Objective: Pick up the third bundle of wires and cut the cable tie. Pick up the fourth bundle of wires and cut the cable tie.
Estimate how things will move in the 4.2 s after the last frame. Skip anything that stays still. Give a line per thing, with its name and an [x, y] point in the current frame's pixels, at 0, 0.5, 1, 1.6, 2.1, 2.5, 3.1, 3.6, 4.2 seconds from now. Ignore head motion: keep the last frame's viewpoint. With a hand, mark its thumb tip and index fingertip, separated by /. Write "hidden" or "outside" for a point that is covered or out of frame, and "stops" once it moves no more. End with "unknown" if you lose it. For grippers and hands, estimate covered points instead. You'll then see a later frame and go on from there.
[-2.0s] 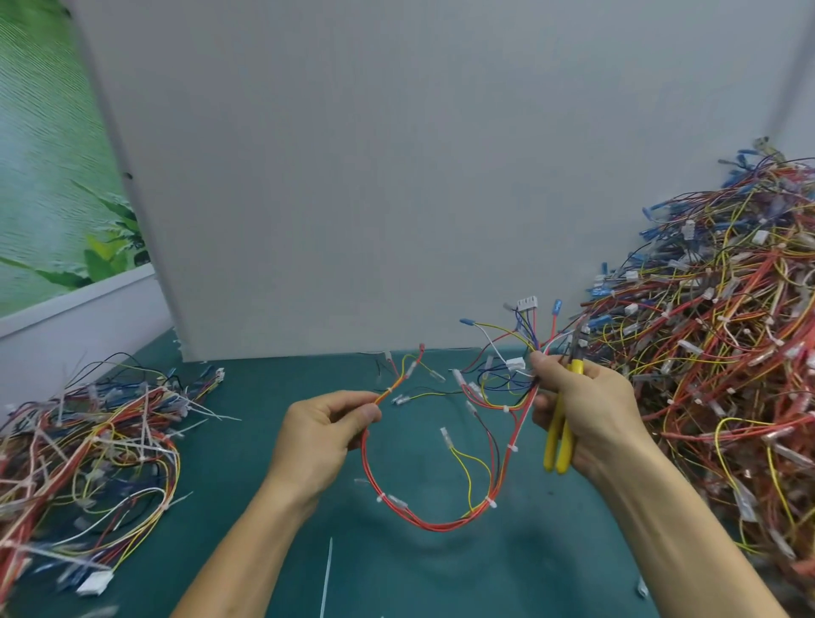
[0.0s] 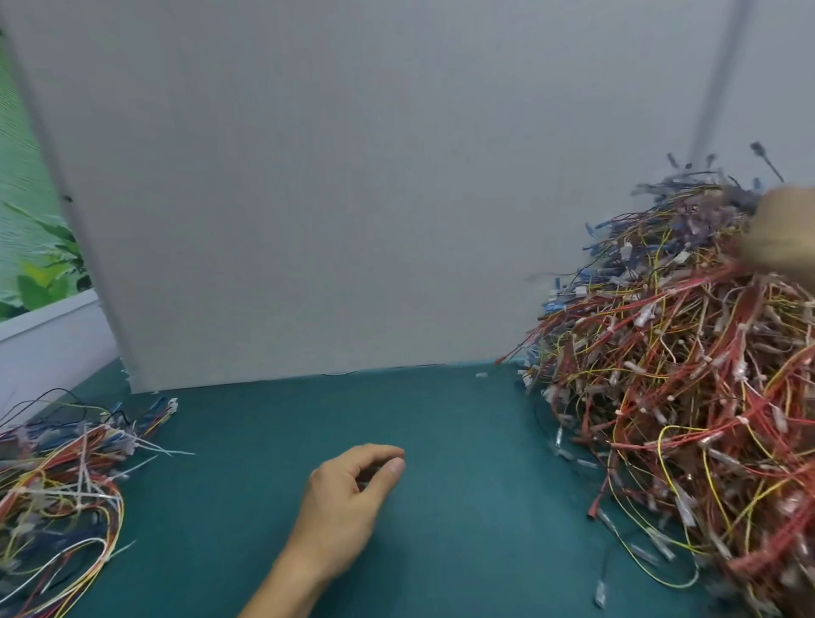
yellow-handled wire cutters: hidden hidden [532, 318] [405, 529] [403, 527] [402, 529] [401, 527] [419, 492] [355, 441]
red, yellow and white wire bundle: hidden hidden hidden hidden hidden [6, 521] [47, 465] [253, 497] [331, 507]

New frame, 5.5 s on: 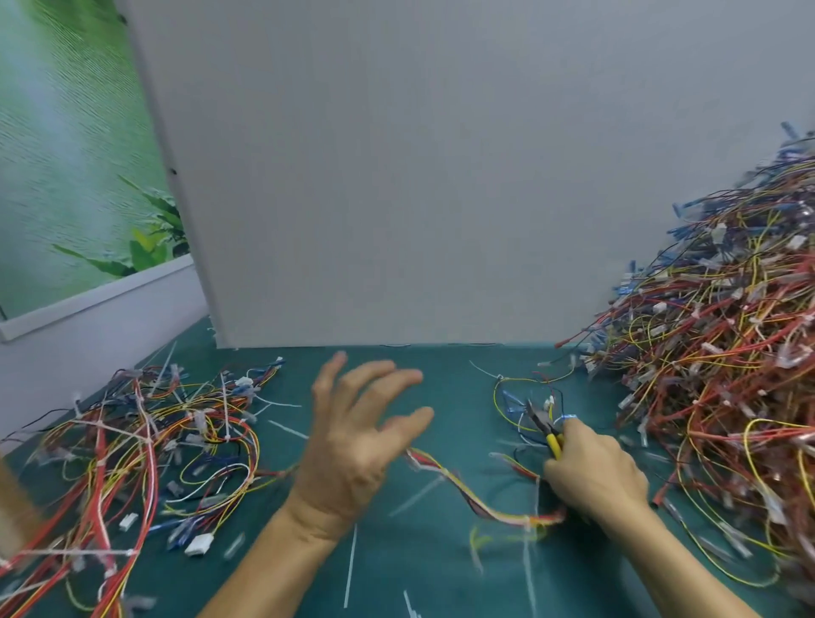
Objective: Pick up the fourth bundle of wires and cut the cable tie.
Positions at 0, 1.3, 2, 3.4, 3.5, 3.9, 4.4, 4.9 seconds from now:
yellow-handled wire cutters: [550, 438] [550, 450] [583, 433] [518, 482] [528, 469] [605, 445] [557, 441] [557, 450]
red, yellow and white wire bundle: [490, 512] [484, 546] [471, 551] [450, 502] [454, 489] [442, 465] [444, 470] [446, 477]
left hand: [401, 403]/[418, 409] [388, 436]/[393, 429] [360, 415]/[324, 388] [473, 514]/[467, 507] [462, 490]/[474, 493] [436, 461]/[445, 475] [438, 466]/[452, 478] [435, 477]/[465, 463]
right hand: [563, 460]/[565, 447] [559, 467]/[569, 461] [562, 449]/[571, 455] [508, 513]/[529, 499] [507, 495]/[523, 485] [566, 448]/[582, 464] [505, 446]/[528, 440] [523, 476]/[539, 468]

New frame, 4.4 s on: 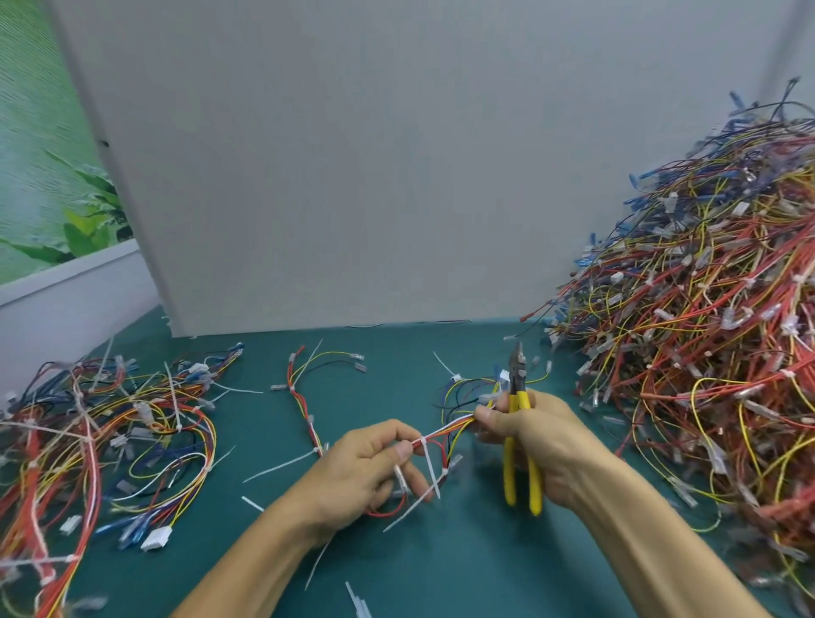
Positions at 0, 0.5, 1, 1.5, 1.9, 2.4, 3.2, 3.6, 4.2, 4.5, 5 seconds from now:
yellow-handled wire cutters: [520, 410] [520, 419] [509, 430] [526, 420] [526, 434] [524, 437] [522, 441] [557, 432] [529, 442] [534, 432] [537, 400]
red, yellow and white wire bundle: [410, 446] [412, 452] [408, 493] [406, 505] [412, 510] [415, 504] [414, 509] [415, 510] [417, 507] [419, 508] [402, 518]
left hand: [404, 442]/[418, 453] [401, 453]/[431, 438] [306, 410]/[272, 407] [311, 442]/[336, 414] [327, 442]/[341, 411] [413, 491]/[458, 469] [462, 511]/[452, 520] [429, 507]/[471, 499] [446, 510]/[475, 515] [472, 460]/[475, 458] [507, 478]/[506, 457]
right hand: [470, 418]/[492, 411] [488, 446]/[502, 437] [491, 467]/[506, 444] [499, 452]/[519, 439] [500, 457]/[527, 465] [496, 457]/[527, 470] [485, 471]/[524, 456] [518, 441]/[549, 468] [520, 480]/[521, 469] [519, 461]/[514, 454] [502, 402]/[505, 411]

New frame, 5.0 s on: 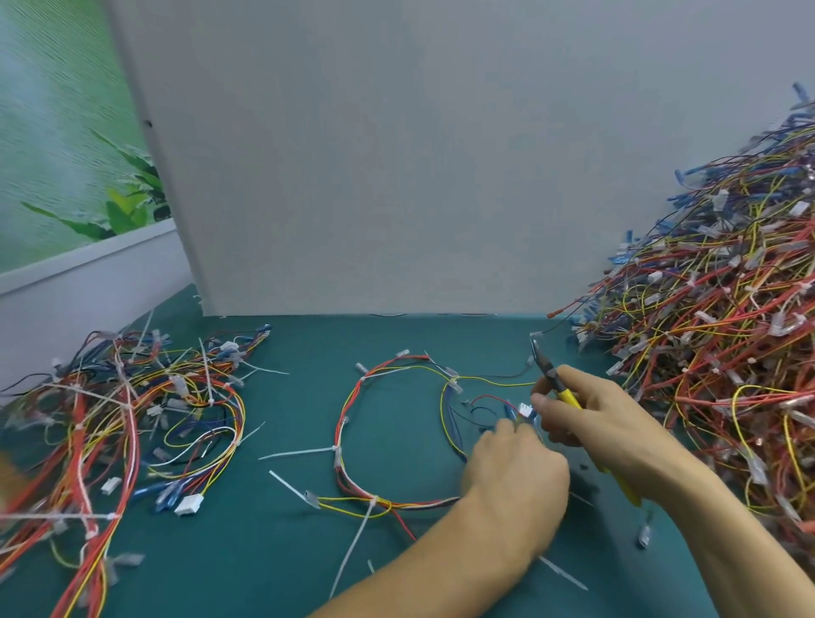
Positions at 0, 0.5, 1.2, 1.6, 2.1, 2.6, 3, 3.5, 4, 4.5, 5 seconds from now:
yellow-handled wire cutters: [567, 396] [554, 428] [554, 432] [551, 438] [575, 485] [573, 486] [572, 486] [568, 489] [572, 493] [569, 482] [557, 508]
white cable tie tails: [580, 500] [580, 500] [580, 500] [549, 476] [515, 449] [515, 448] [515, 447] [515, 446] [517, 451] [498, 420] [483, 520]
left hand: [531, 473]/[530, 453] [512, 466]/[497, 484] [536, 487]/[525, 475] [495, 470]/[503, 468] [490, 471]/[494, 437] [497, 470]/[498, 426] [499, 471]/[499, 426] [502, 471]/[502, 428] [503, 471]/[499, 428] [455, 394]/[478, 395] [477, 576]/[490, 541]
right hand: [530, 396]/[533, 405] [550, 459]/[518, 441] [517, 439]/[520, 444] [561, 468]/[547, 440] [606, 499]/[584, 495] [604, 497]/[588, 487] [606, 495]/[583, 482] [602, 490]/[608, 493] [597, 494]/[625, 503] [597, 494]/[592, 491] [583, 518]/[561, 501]

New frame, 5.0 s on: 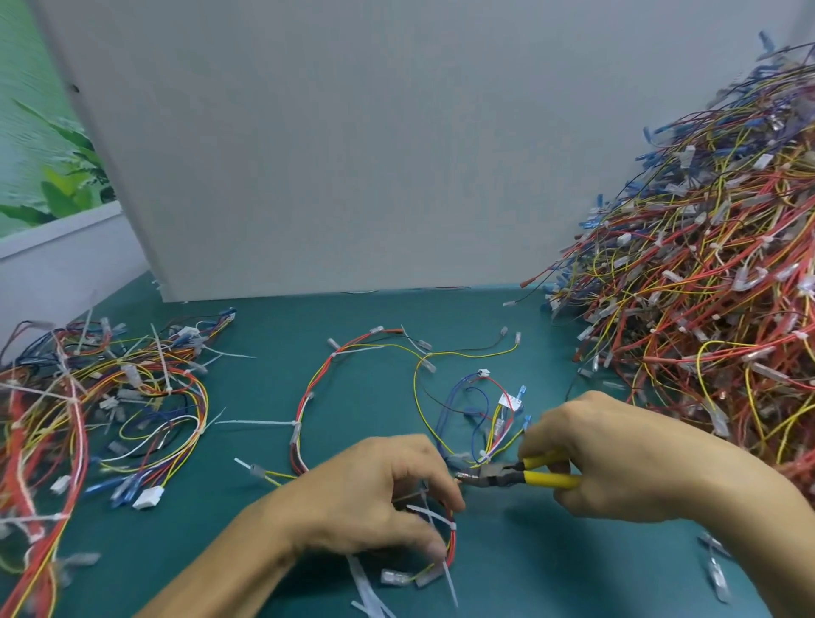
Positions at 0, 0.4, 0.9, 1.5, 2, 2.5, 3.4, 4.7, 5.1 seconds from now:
yellow-handled wire cutters: [527, 473] [527, 492] [519, 495] [518, 498] [514, 481] [504, 453] [505, 458] [481, 477] [480, 478]
white cable tie tails: [425, 494] [434, 472] [426, 463] [439, 462] [419, 437] [375, 422] [412, 442] [408, 436] [408, 436]
left hand: [449, 545]/[461, 510] [456, 498]/[453, 492] [450, 498]/[447, 493] [454, 473]/[442, 497] [430, 449]/[431, 472] [407, 394]/[385, 441] [425, 459]/[429, 472] [413, 442]/[413, 448] [416, 443]/[413, 450]
right hand: [553, 481]/[531, 466] [558, 510]/[539, 497] [546, 507]/[537, 494] [553, 499]/[565, 499] [533, 488]/[552, 491] [522, 478]/[521, 459] [528, 465]/[529, 461] [501, 471]/[495, 472] [492, 470]/[501, 475]

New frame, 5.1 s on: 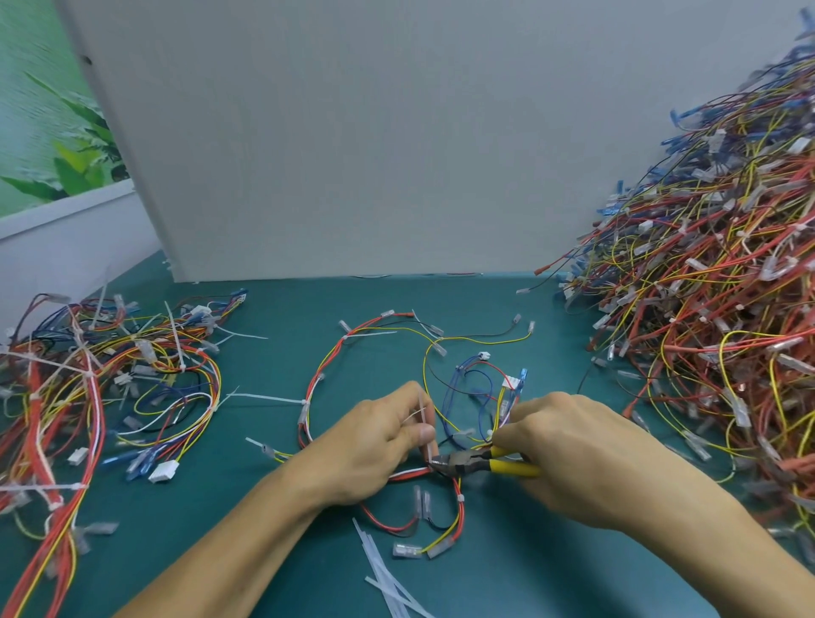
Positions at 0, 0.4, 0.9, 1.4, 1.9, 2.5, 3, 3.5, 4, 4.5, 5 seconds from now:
yellow-handled wire cutters: [494, 461] [495, 464] [472, 447] [513, 436] [520, 437] [487, 457] [483, 470] [475, 473] [470, 475] [375, 412] [413, 454]
red, yellow and white wire bundle: [399, 475] [397, 478] [413, 477] [452, 474] [452, 474] [450, 476] [446, 475] [446, 475] [446, 477] [447, 460] [474, 474]
white cable tie tails: [422, 418] [411, 416] [275, 338] [387, 461] [391, 458] [402, 435] [403, 431] [403, 432] [399, 425] [268, 332] hidden
left hand: [429, 426]/[427, 432] [412, 407]/[411, 413] [336, 376]/[330, 360] [406, 481]/[423, 463] [419, 451]/[408, 468] [417, 445]/[404, 456] [415, 439]/[404, 455] [415, 438]/[403, 454] [411, 433]/[397, 448] [283, 348]/[299, 331] [342, 394]/[351, 384]
right hand: [506, 454]/[515, 459] [511, 453]/[528, 456] [464, 465]/[485, 453] [506, 459]/[518, 440] [513, 474]/[525, 447] [507, 460]/[500, 456] [509, 470]/[501, 463] [500, 469]/[494, 466] [502, 484]/[494, 472] [366, 426]/[386, 413] [427, 480]/[413, 465]

